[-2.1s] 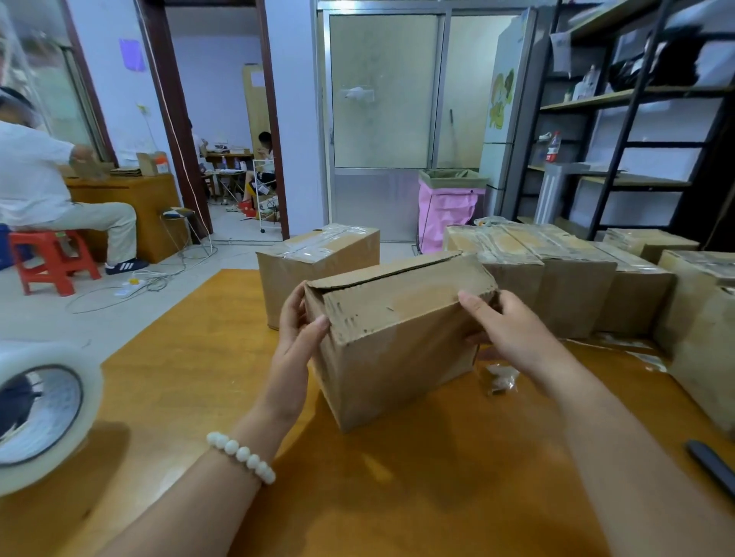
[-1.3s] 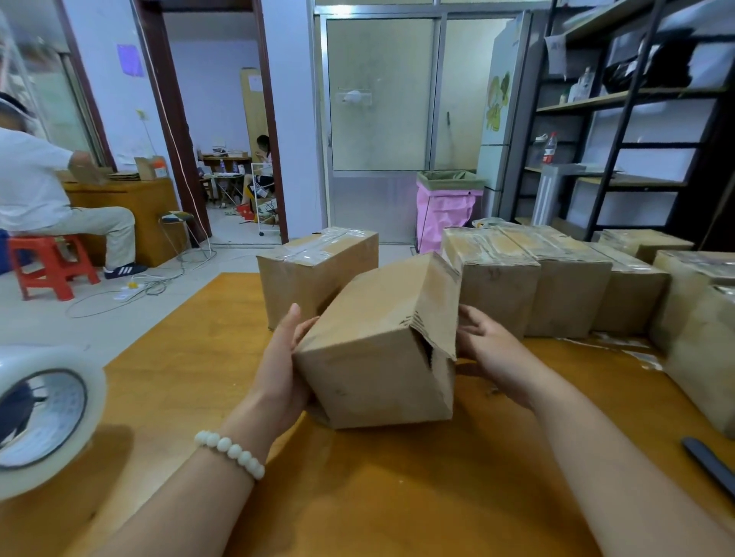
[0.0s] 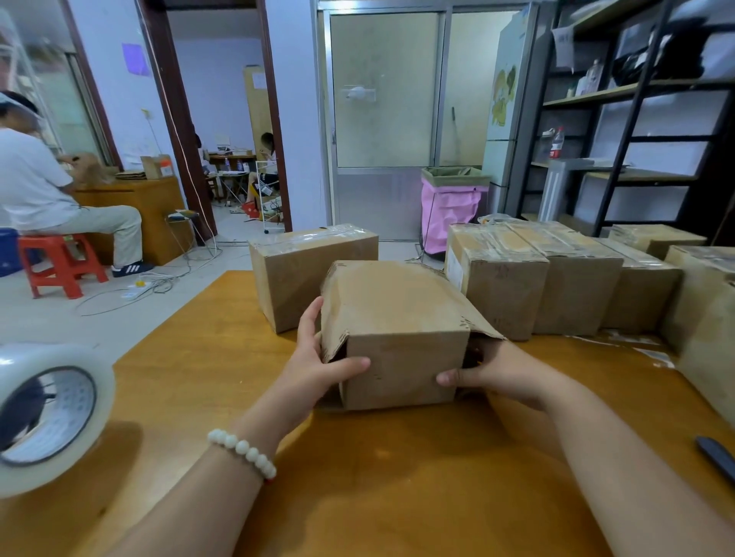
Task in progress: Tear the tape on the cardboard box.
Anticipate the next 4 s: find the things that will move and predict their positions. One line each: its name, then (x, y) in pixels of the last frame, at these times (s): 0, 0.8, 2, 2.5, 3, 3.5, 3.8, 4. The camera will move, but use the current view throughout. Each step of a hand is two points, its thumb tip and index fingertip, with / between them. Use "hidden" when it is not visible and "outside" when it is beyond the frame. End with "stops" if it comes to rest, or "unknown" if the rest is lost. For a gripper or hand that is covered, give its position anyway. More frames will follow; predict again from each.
worn cardboard box with loose flaps: (400, 333) (404, 343) (404, 356) (393, 368) (385, 382) (415, 401) (414, 394) (393, 358)
left hand: (386, 377)/(332, 293) (383, 355)/(339, 295) (317, 298)/(334, 298) (280, 298)/(316, 296) (303, 306)/(311, 318) (324, 337)/(330, 339) (326, 345)/(339, 347) (334, 339)/(341, 346)
right hand: (434, 379)/(436, 331) (461, 372)/(466, 346) (469, 307)/(493, 288) (480, 319)/(500, 288) (465, 340)/(456, 315) (476, 312)/(474, 339) (490, 332)/(487, 351) (523, 366)/(533, 388)

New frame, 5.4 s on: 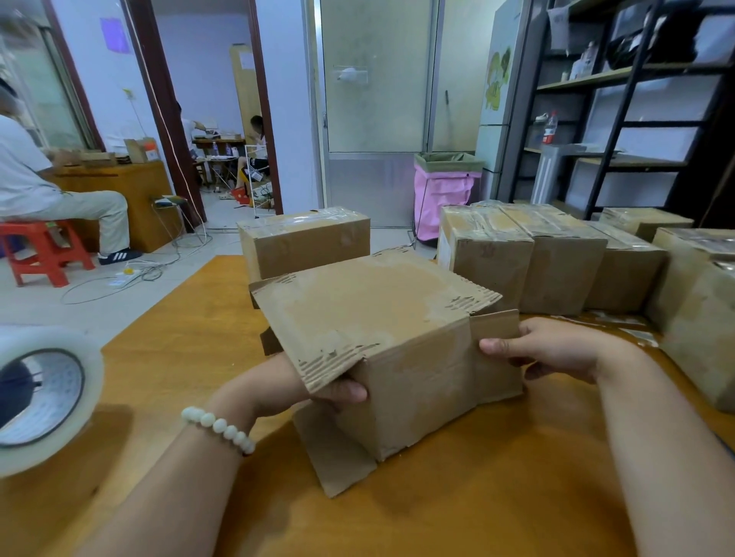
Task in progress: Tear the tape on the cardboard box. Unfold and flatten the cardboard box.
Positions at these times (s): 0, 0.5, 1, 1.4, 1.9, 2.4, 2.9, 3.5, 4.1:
worn cardboard box with loose flaps: (385, 350) (406, 356) (415, 388) (391, 411) (395, 420) (389, 420) stops
cardboard box sealed with clear tape: (303, 246) (303, 246) (303, 246) (303, 246) (303, 246) (303, 246) (304, 269) (287, 257) (391, 281)
left hand: (364, 403)/(374, 343) (290, 275)/(272, 335) (378, 375)/(384, 373) (330, 343)/(313, 316) (315, 348)/(298, 334) (302, 294)/(232, 263) (301, 277)/(226, 252) (294, 289)/(220, 248) (354, 347)/(293, 251)
right hand: (477, 346)/(481, 344) (477, 341)/(503, 352) (448, 350)/(475, 334) (408, 426)/(397, 354) (414, 429)/(402, 351) (385, 382)/(395, 356) (386, 372)/(397, 355) (387, 370)/(398, 356) (500, 249)/(481, 239)

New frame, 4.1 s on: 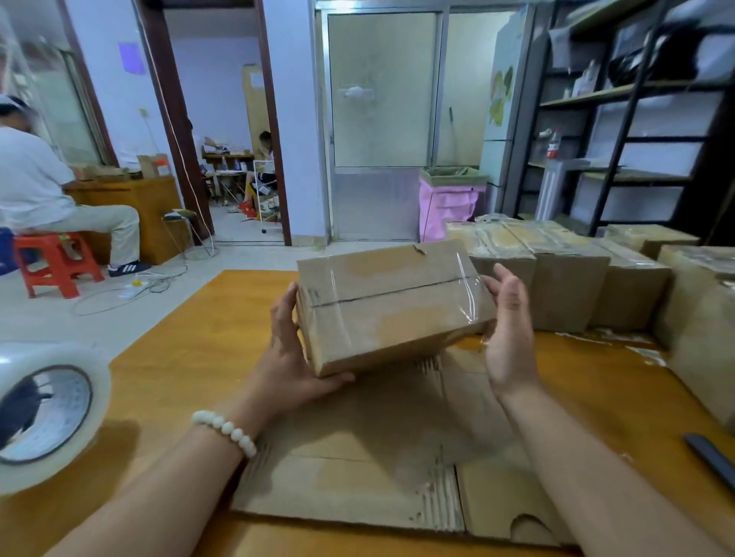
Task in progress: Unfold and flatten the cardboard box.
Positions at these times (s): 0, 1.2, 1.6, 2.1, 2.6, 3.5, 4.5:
cardboard box sealed with clear tape: (393, 308) (378, 312) (373, 314) (371, 319) (374, 321) (367, 323) (381, 343)
left hand: (357, 365)/(298, 270) (337, 359)/(299, 299) (347, 343)/(277, 263) (317, 317)/(285, 267) (363, 349)/(338, 280) (368, 350)/(337, 281) (357, 339)/(334, 294)
right hand: (502, 271)/(484, 259) (425, 318)/(450, 271) (411, 331)/(447, 282) (414, 320)/(443, 279) (403, 331)/(443, 284) (389, 325)/(418, 300) (464, 276)/(444, 259)

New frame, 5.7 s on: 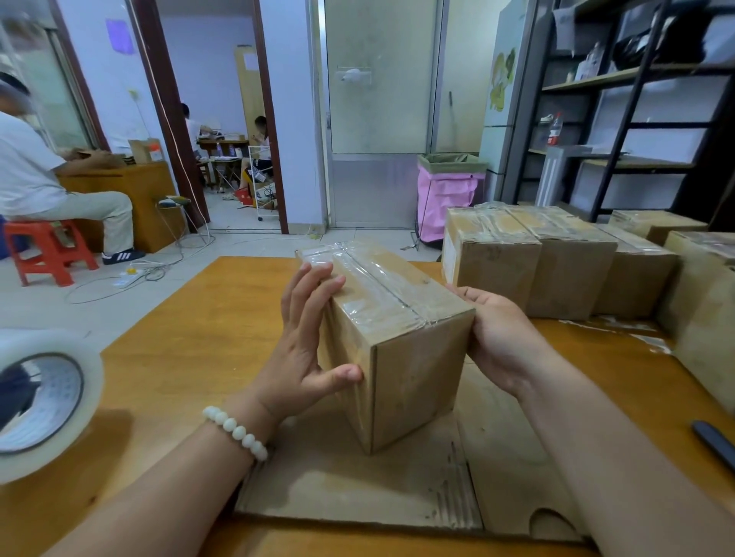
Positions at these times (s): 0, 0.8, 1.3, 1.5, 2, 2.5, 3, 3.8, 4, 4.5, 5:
left hand: (366, 352)/(352, 272) (369, 351)/(353, 279) (369, 348)/(349, 277) (372, 348)/(349, 276) (375, 349)/(351, 276) (387, 371)/(344, 261) (373, 349)/(345, 264) (376, 352)/(350, 264) (375, 352)/(350, 264) (374, 352)/(349, 268) (378, 356)/(351, 265)
right hand: (440, 286)/(421, 298) (445, 281)/(433, 284) (451, 265)/(443, 293) (450, 276)/(454, 295) (452, 271)/(461, 278) (461, 268)/(458, 256) (449, 276)/(441, 258) (416, 322)/(401, 283) (409, 321)/(403, 293) (436, 321)/(401, 291) (398, 342)/(387, 297)

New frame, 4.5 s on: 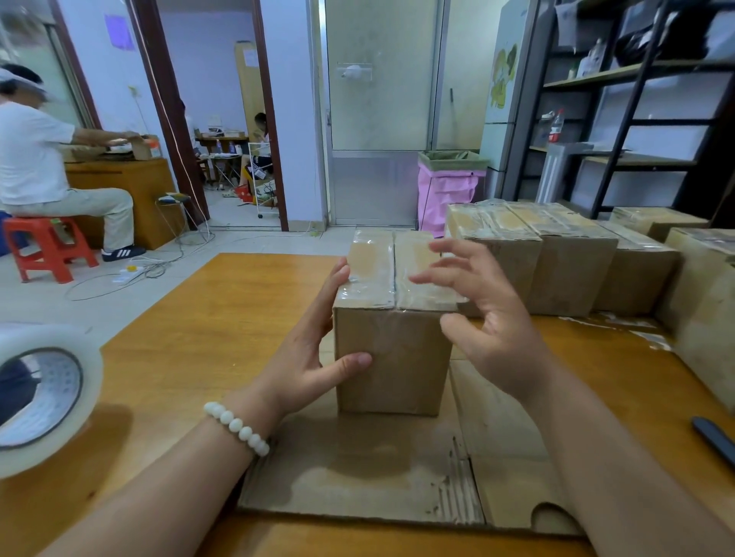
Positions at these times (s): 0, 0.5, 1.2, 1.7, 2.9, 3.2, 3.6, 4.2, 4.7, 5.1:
cardboard box sealed with clear tape: (393, 322) (392, 322) (389, 322) (388, 323) (387, 321) (387, 321) (387, 321) (388, 320) (388, 321) (411, 309)
left hand: (374, 347)/(349, 263) (378, 351)/(351, 261) (383, 360)/(346, 263) (389, 372)/(347, 261) (390, 369)/(346, 260) (392, 371)/(346, 260) (391, 371)/(345, 258) (389, 368)/(343, 258) (389, 370)/(343, 259) (377, 347)/(344, 261)
right hand: (436, 316)/(401, 286) (398, 338)/(386, 293) (385, 327)/(388, 293) (376, 335)/(388, 298) (366, 332)/(393, 303) (378, 308)/(394, 304) (384, 305)/(388, 299) (374, 336)/(389, 284) (381, 332)/(397, 298) (419, 289)/(421, 290)

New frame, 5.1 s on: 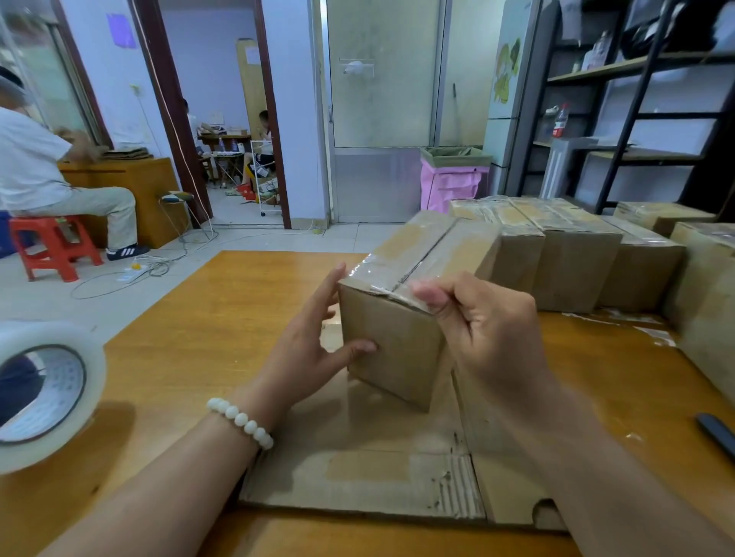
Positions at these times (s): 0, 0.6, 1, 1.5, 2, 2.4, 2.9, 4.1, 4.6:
cardboard box sealed with clear tape: (411, 304) (400, 281) (387, 299) stops
left hand: (378, 343)/(344, 257) (391, 360)/(316, 249) (374, 364)/(323, 254) (386, 360)/(341, 263) (372, 358)/(331, 259) (374, 362)/(334, 261) (387, 373)/(343, 266) (384, 358)/(357, 294) (388, 361)/(364, 297)
right hand: (419, 285)/(421, 285) (412, 312)/(391, 259) (380, 331)/(382, 333) (354, 367)/(376, 331) (386, 321)/(389, 328) (389, 315)/(393, 319) (393, 321)/(396, 334) (380, 317)/(399, 312) (400, 311)/(406, 321)

